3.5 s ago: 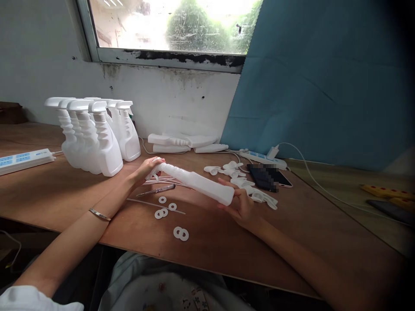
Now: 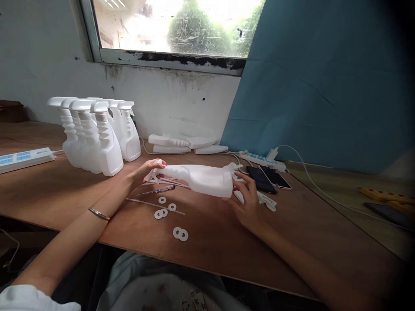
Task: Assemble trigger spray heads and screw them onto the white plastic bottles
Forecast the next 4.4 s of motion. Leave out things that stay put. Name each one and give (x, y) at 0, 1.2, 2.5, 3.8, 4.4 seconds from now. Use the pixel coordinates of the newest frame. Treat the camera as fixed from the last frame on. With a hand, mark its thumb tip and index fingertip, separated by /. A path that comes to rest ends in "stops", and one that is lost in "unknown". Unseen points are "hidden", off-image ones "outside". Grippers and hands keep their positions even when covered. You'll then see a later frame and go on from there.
right hand: (223, 195)/(227, 179) (224, 193)/(229, 188) (228, 196)/(231, 194) (221, 197)/(231, 178) (222, 194)/(231, 182)

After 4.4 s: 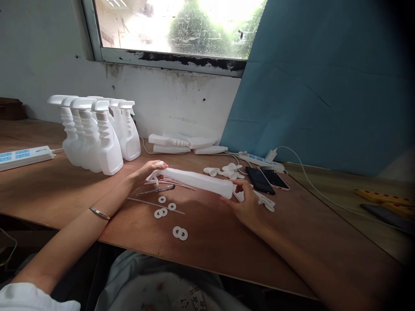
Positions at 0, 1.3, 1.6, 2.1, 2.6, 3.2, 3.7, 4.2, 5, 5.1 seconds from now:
white plastic spray bottle with trigger head: (196, 181) (197, 191) (198, 192) (197, 179) (194, 177) (216, 167) (213, 169) (215, 169) stops
left hand: (169, 167)/(167, 169) (172, 168)/(168, 174) (169, 169)/(169, 175) (159, 161)/(168, 161) (161, 149)/(169, 143) (233, 139)/(233, 139) (233, 148)/(236, 151) (235, 155)/(236, 158) (228, 124)/(225, 142) (226, 125)/(225, 142)
right hand: (222, 194)/(230, 182) (230, 196)/(225, 193) (229, 196)/(227, 193) (224, 191)/(230, 180) (209, 198)/(212, 188) (213, 202)/(208, 193) (213, 202)/(210, 191) (215, 195)/(211, 190) stops

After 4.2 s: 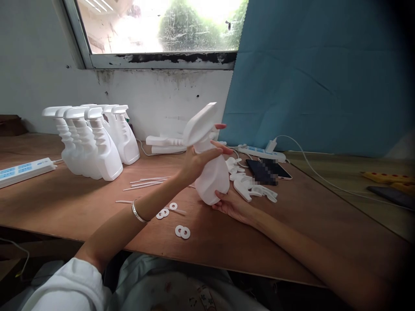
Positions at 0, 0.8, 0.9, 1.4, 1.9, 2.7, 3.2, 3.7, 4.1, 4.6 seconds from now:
white plastic spray bottle with trigger head: (210, 166) (211, 162) (211, 163) (179, 140) (136, 140) (138, 139) stops
white trigger spray head: (243, 186) (243, 186) (243, 186) (243, 186) (243, 186) (243, 186) (243, 186) (236, 185) (211, 192) (205, 194)
thin white dip tube: (154, 205) (154, 205) (154, 205) (154, 205) (154, 205) (154, 205) (154, 205) (151, 203) (152, 187) hidden
left hand: (228, 150)/(229, 153) (217, 119)/(217, 137) (215, 120)/(217, 137) (187, 159)/(180, 154) (140, 152)/(130, 145) (141, 157)/(134, 157) (161, 176)/(155, 179) (166, 205)/(166, 207) (167, 180)/(169, 182) (179, 205)/(176, 198)
right hand: (214, 191)/(211, 186) (215, 192)/(211, 190) (215, 192)/(211, 189) (211, 193)/(207, 186) (210, 195)/(206, 189) (209, 196)/(206, 190) (218, 192)/(216, 186) (213, 199)/(215, 192) (211, 200)/(208, 189) (210, 202)/(208, 182)

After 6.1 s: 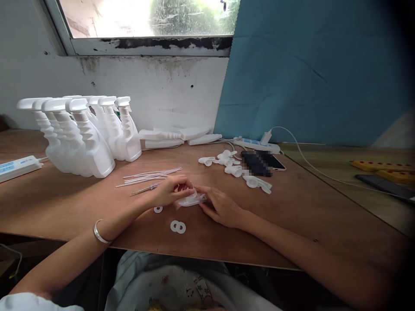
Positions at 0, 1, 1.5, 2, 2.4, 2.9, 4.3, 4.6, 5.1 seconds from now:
thin white dip tube: hidden hidden hidden hidden hidden hidden (151, 145) (143, 144) (159, 153)
left hand: (195, 191)/(191, 193) (194, 207)/(189, 202) (193, 207)/(189, 202) (194, 204)/(192, 196) (194, 203)/(195, 196) (159, 171)/(159, 172) (167, 173)/(163, 174) (177, 171)/(174, 174) (192, 182)/(189, 185)
right hand: (204, 203)/(194, 187) (199, 206)/(194, 202) (196, 205)/(194, 203) (197, 205)/(198, 192) stops

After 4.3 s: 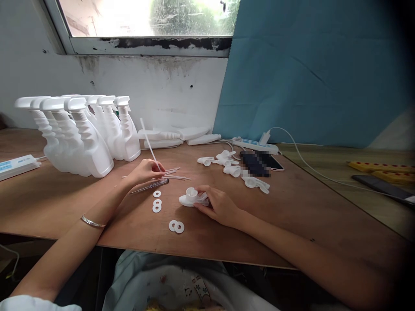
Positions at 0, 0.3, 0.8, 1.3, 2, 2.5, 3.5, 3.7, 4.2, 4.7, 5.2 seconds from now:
white trigger spray head: (193, 198) (192, 198) (192, 198) (192, 198) (192, 198) (192, 198) (194, 199) (194, 199) (195, 199) (193, 195) (183, 176)
thin white dip tube: (150, 145) (142, 143) (158, 152) (158, 152) (159, 153) (163, 149) (184, 144) (182, 151) (193, 155) (194, 145) (170, 127)
left hand: (165, 173)/(162, 174) (176, 171)/(173, 174) (190, 181)/(188, 185) (190, 181)/(187, 185) (191, 183)/(188, 185) (192, 182)/(189, 184) (197, 187)/(190, 187) (196, 187)/(189, 189) (197, 189)/(189, 191) (199, 202)/(195, 188) (181, 168)/(183, 165)
right hand: (197, 204)/(195, 191) (197, 203)/(196, 191) (197, 203)/(196, 191) (197, 204)/(195, 191) (196, 204)/(195, 191) (196, 203)/(195, 191) (196, 204)/(197, 188) (196, 203)/(197, 189) (196, 203)/(196, 188) (201, 196)/(200, 186) (177, 141)/(177, 136)

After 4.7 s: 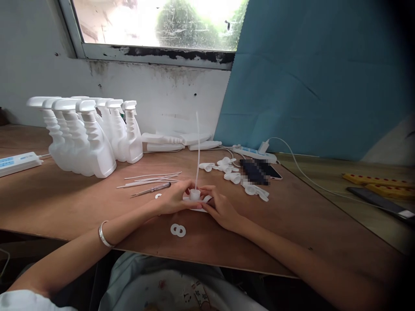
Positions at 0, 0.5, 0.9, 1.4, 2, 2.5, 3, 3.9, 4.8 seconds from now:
white trigger spray head: (196, 200) (187, 180) (182, 179) (179, 181) (179, 183) (178, 176) (169, 177) (157, 177) (157, 164)
thin white dip tube: (198, 151) (177, 133) (175, 135) (176, 146) (180, 151) hidden hidden hidden hidden
white plastic bottle: (163, 138) (163, 138) (163, 140) (188, 105) (194, 109) (196, 123) (206, 127) (210, 171) (206, 167)
left hand: (201, 207)/(198, 193) (186, 172)/(187, 170) (180, 168)/(183, 169) (177, 166)/(180, 173) (180, 168)/(181, 175) (182, 169)/(178, 166) (179, 166)/(178, 164) (169, 165)/(172, 166) (168, 161)/(167, 163)
right hand: (204, 202)/(202, 191) (181, 146)/(181, 142) (164, 142)/(165, 137) (183, 121)/(187, 121) (189, 111)/(192, 114) (181, 150)/(183, 145) (182, 153)/(183, 148) (227, 174)/(231, 155) (222, 177)/(231, 164)

